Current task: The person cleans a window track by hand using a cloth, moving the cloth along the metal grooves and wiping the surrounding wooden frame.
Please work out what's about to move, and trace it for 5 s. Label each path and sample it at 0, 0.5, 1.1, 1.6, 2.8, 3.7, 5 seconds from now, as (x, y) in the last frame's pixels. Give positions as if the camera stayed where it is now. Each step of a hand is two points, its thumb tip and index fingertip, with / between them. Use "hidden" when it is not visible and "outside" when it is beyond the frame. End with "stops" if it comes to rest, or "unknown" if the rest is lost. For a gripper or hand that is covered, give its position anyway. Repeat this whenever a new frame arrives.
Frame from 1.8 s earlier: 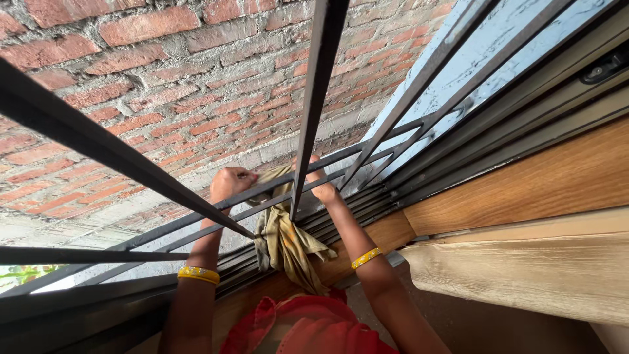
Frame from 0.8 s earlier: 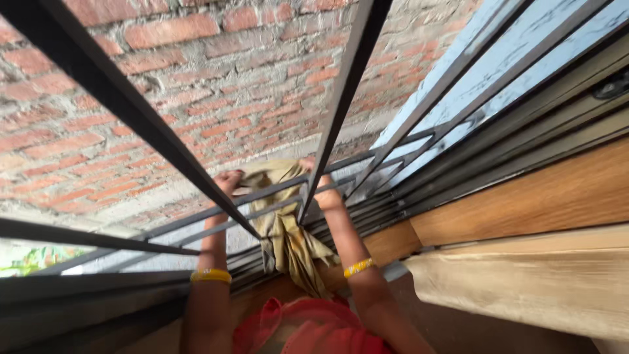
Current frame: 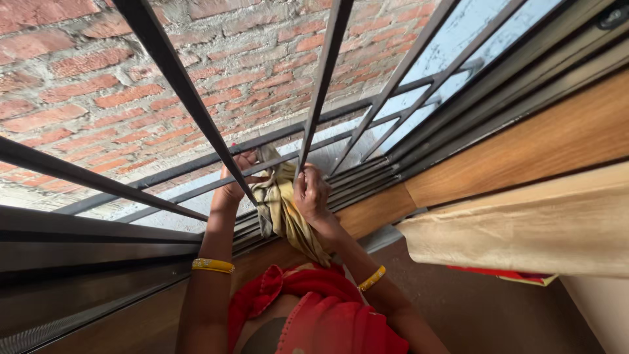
olive-khaki cleaning cloth: (283, 208) (284, 225) (323, 200) (352, 207) (325, 233) (317, 231) (327, 213)
left hand: (245, 155)/(255, 147) (235, 176)/(246, 168) (270, 216)/(269, 202) (288, 201)/(290, 202) (286, 252)/(289, 249) (311, 239)/(310, 236) (308, 208)/(321, 192)
right hand: (302, 172)/(303, 169) (263, 170)/(268, 174) (379, 159)/(369, 154) (436, 150)/(422, 152) (393, 209)/(383, 208) (351, 210)/(346, 206) (368, 182)/(372, 174)

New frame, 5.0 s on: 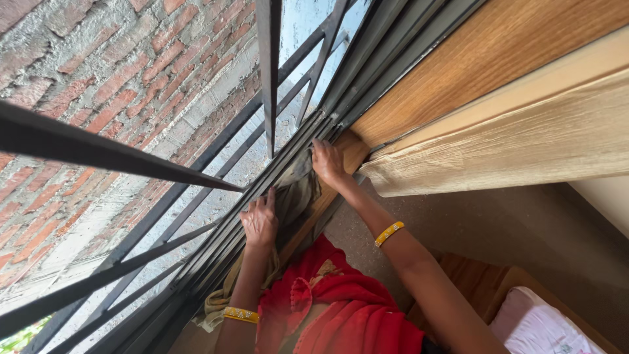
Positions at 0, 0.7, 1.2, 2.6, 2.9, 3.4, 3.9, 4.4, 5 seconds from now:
olive-khaki cleaning cloth: (287, 202) (291, 199) (295, 213) (295, 213) (290, 205) (304, 210) (311, 217) (296, 216) (293, 196)
left hand: (264, 207)/(270, 185) (268, 179)/(266, 179) (287, 187)/(278, 187) (275, 181)/(271, 183) (319, 222)/(314, 211) (292, 207)/(290, 202) (313, 219)/(295, 205) (276, 191)/(275, 192) (270, 182)/(270, 180)
right hand: (314, 150)/(315, 140) (319, 153)/(320, 150) (342, 153)/(344, 148) (345, 135)/(347, 137) (349, 152)/(350, 154) (337, 174)/(333, 168) (354, 162)/(353, 162) (333, 159)/(334, 158) (307, 143)/(308, 138)

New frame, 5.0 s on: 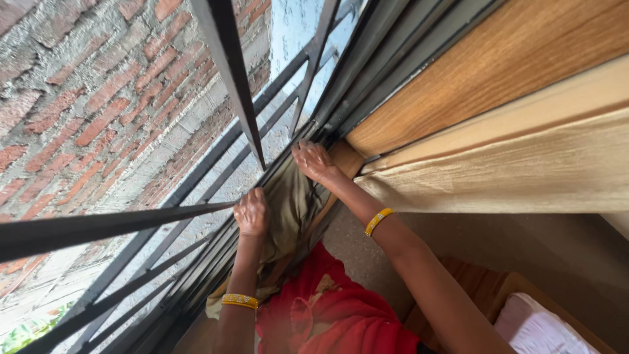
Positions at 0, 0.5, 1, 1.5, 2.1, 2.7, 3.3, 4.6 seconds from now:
olive-khaki cleaning cloth: (283, 211) (286, 212) (288, 214) (278, 221) (278, 224) (278, 231) (280, 229) (263, 235)
left hand: (259, 198)/(259, 196) (270, 199)/(268, 179) (275, 192)/(274, 187) (276, 187)/(276, 184) (275, 189)/(275, 181) (264, 197)/(265, 185) (259, 212)/(255, 194) (223, 197)/(231, 181)
right hand: (298, 157)/(298, 151) (296, 163)/(293, 157) (298, 173)/(290, 163) (285, 187)/(286, 182) (283, 184)/(279, 174) (275, 196)/(264, 189) (266, 176)/(261, 176) (248, 177)/(255, 182)

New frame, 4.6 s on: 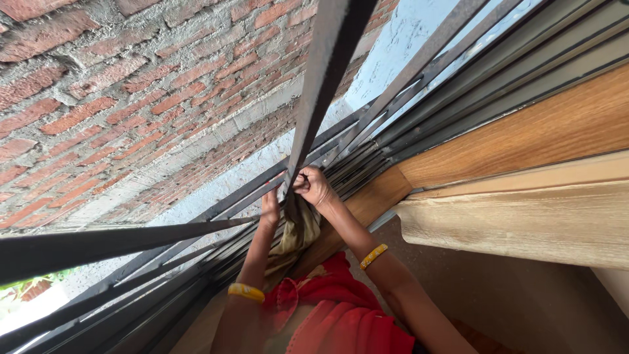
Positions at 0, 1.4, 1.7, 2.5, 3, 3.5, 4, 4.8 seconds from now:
olive-khaki cleaning cloth: (297, 228) (326, 222) (332, 224) (324, 221) (318, 224) (310, 226) (303, 228) (303, 225)
left hand: (273, 181)/(283, 170) (288, 212)/(289, 194) (321, 232)/(323, 208) (308, 201)/(317, 182) (306, 198)/(313, 182) (303, 195)/(302, 191) (300, 199)/(300, 199) (293, 199)/(293, 178)
right hand: (299, 171)/(305, 176) (379, 204)/(374, 196) (364, 194)/(359, 187) (328, 184)/(330, 174) (329, 188)/(329, 176) (313, 196)/(315, 194) (304, 193)/(303, 189) (313, 166)/(315, 168)

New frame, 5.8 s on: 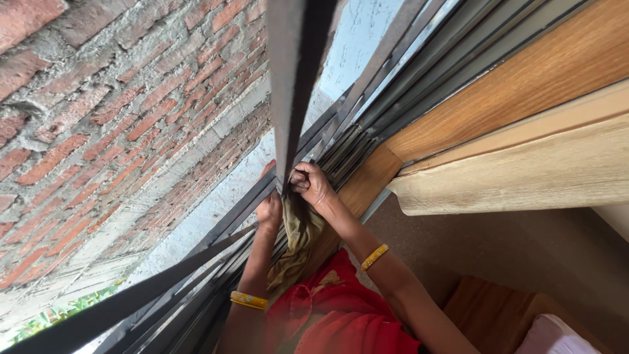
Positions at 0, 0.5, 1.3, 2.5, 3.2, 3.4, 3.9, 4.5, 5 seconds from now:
olive-khaki cleaning cloth: (297, 231) (295, 226) (296, 224) (308, 222) (314, 223) (312, 225) (311, 225) (313, 227) (312, 232)
left hand: (273, 182)/(272, 163) (267, 189)/(269, 164) (268, 195)/(265, 189) (280, 224)/(279, 222) (295, 215)/(298, 197) (295, 216)/(296, 195) (292, 217)/(296, 202) (295, 216)/(293, 206) (303, 221)/(302, 201)
right hand: (298, 165)/(304, 173) (295, 162)/(301, 168) (306, 173)/(299, 174) (322, 190)/(319, 180) (325, 195)/(320, 180) (319, 198)/(313, 184) (325, 195)/(316, 183) (314, 198)/(316, 194) (305, 210)/(301, 196)

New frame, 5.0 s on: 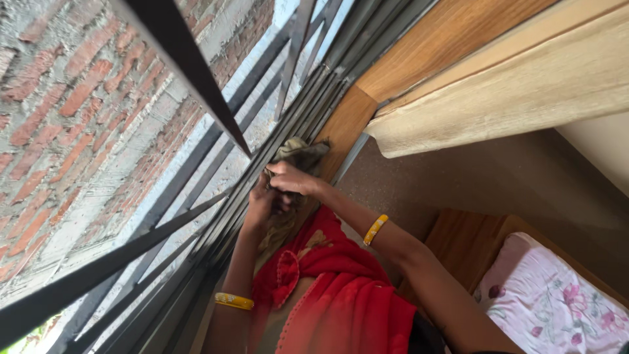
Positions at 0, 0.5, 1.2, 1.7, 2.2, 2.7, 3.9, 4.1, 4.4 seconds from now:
olive-khaki cleaning cloth: (288, 203) (292, 196) (282, 215) (279, 213) (268, 214) (272, 215) (256, 217) (259, 224) (254, 227)
left hand: (276, 193)/(271, 172) (286, 190)/(271, 164) (270, 208)/(256, 189) (272, 195)/(258, 178) (250, 205)/(230, 191) (248, 192)/(247, 188) (199, 191)/(199, 184) (198, 187)/(207, 183) (178, 196)/(178, 185)
right hand: (277, 182)/(270, 167) (296, 161)/(284, 157) (268, 194)/(260, 186) (273, 188)/(269, 192) (249, 173)/(257, 180) (248, 166)/(257, 176) (213, 162)/(215, 151) (193, 180)/(189, 159) (203, 179)/(201, 159)

